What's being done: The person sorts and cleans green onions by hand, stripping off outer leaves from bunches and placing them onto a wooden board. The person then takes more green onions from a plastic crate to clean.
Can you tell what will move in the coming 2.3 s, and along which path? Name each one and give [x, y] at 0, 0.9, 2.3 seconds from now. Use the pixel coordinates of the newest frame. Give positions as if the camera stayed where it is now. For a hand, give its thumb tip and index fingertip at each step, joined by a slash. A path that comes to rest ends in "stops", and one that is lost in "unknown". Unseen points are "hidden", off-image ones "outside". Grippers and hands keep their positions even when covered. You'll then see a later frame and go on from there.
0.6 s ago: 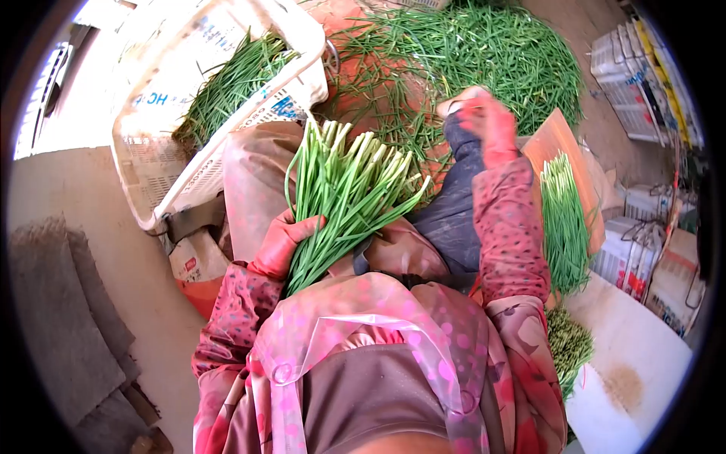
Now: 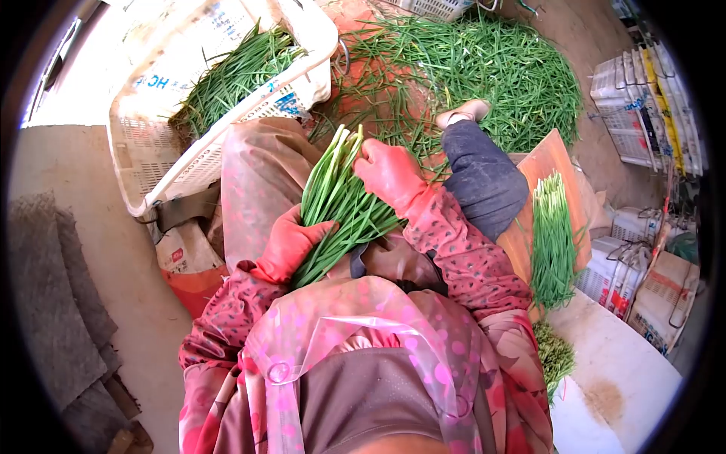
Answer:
left hand: [333, 222]/[332, 209] [321, 212]/[326, 207] [326, 223]/[335, 212]
right hand: [357, 155]/[368, 153] [417, 117]/[429, 134] [414, 99]/[410, 102]

